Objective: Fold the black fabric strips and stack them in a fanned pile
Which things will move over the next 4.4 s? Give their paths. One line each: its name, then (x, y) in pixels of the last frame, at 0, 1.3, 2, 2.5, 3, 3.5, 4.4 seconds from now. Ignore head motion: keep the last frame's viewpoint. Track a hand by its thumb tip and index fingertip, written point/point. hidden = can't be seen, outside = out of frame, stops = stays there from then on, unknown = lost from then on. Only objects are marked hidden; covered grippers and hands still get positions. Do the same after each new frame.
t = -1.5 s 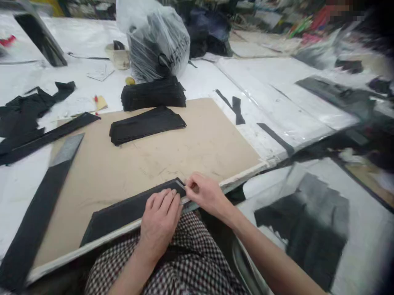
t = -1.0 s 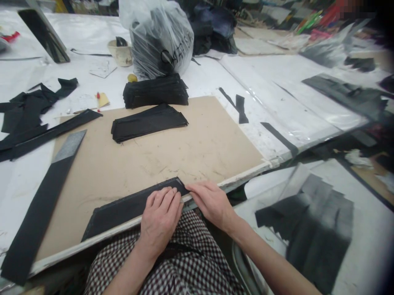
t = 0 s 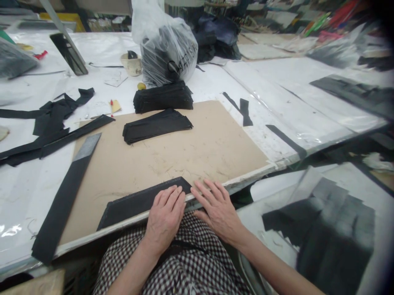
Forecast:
black fabric strip with angled ends: (144, 202) (151, 197) (153, 196) stops
left hand: (183, 205)/(187, 195) (94, 216)/(91, 211) (103, 226)/(106, 211) (106, 218)/(108, 204) (105, 223)/(104, 205) (101, 239)/(105, 226) (108, 215)/(105, 215)
right hand: (196, 210)/(192, 190) (126, 224)/(118, 214) (126, 221)/(114, 209) (126, 221)/(115, 209) (126, 221)/(115, 209) (126, 222)/(115, 209) (126, 218)/(117, 211)

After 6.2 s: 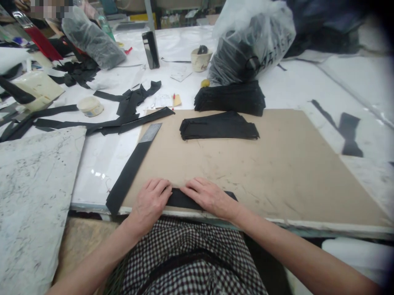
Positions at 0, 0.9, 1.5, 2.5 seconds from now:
black fabric strip with angled ends: (187, 199) (200, 201) (212, 202) (206, 201)
left hand: (171, 195)/(176, 189) (195, 200)/(201, 195) (207, 198)/(218, 189) (185, 201)/(194, 192)
right hand: (189, 196)/(181, 190) (212, 201)/(205, 195) (232, 201)/(228, 190) (237, 210)/(228, 195)

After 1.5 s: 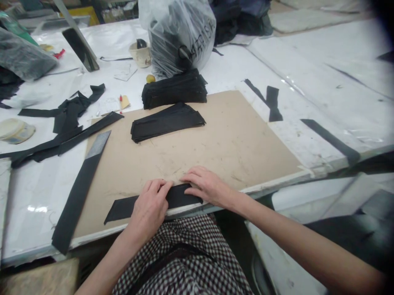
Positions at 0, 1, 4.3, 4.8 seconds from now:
left hand: (164, 196)/(173, 184) (143, 207)/(151, 195) unknown
right hand: (186, 191)/(182, 182) (192, 198)/(182, 187) unknown

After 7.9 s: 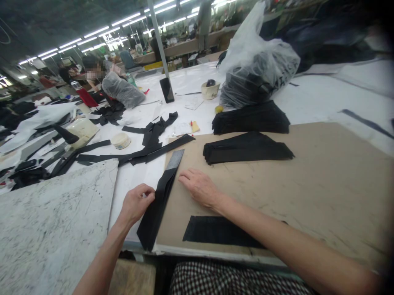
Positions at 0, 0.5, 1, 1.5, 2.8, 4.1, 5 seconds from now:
narrow black fabric strip: (156, 204) (150, 205) (194, 285) outside (227, 234) (238, 234) (239, 235)
left hand: (151, 194)/(154, 196) (146, 190)/(147, 193) (184, 284)/(189, 259) (221, 294)/(217, 260) (205, 234)/(196, 216) (198, 230)/(195, 218) (198, 232)/(194, 218)
right hand: (184, 183)/(179, 183) (177, 180)/(171, 178) (258, 289)/(219, 253) outside (292, 234)/(308, 245) (287, 236)/(310, 249) (287, 236)/(309, 249)

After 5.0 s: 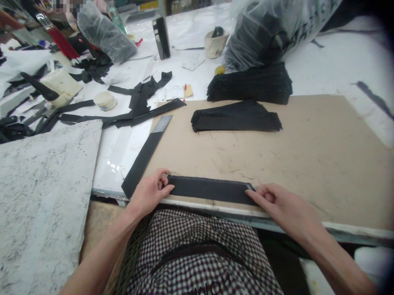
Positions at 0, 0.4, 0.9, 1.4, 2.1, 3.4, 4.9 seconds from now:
narrow black fabric strip: (208, 190) (207, 190) (211, 190) (205, 190) (205, 185) (198, 190) (209, 190)
left hand: (172, 186)/(171, 175) (166, 185)/(163, 172) (207, 201)/(208, 199) (182, 205)/(183, 192) (218, 202)/(227, 196) (237, 207)/(246, 198) (163, 176)/(163, 175)
right hand: (248, 192)/(263, 202) (248, 192)/(264, 204) (247, 193)/(262, 202) (247, 193)/(263, 203) (249, 192)/(260, 200) (267, 200)/(268, 205) (174, 195)/(170, 190)

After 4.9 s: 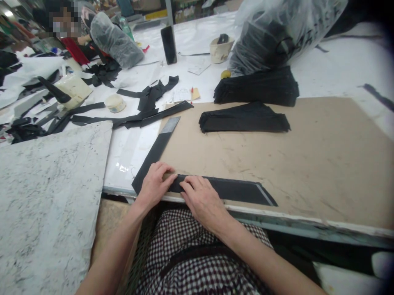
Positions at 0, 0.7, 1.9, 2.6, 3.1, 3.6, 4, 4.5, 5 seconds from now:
narrow black fabric strip: (220, 189) (219, 189) (218, 190) (222, 190) (215, 189) (215, 190) (211, 190) stops
left hand: (173, 175)/(173, 174) (174, 174)/(174, 173) (176, 197)/(180, 191) (195, 197)/(195, 189) (250, 211)/(259, 205) (250, 209)/(260, 202) stops
right hand: (186, 193)/(181, 188) (186, 197)/(180, 189) (187, 197)/(184, 185) (288, 204)/(283, 203) (277, 197)/(279, 200) (290, 204)/(287, 206) (284, 203)/(284, 209) (282, 204)/(285, 210) (279, 200)/(279, 205)

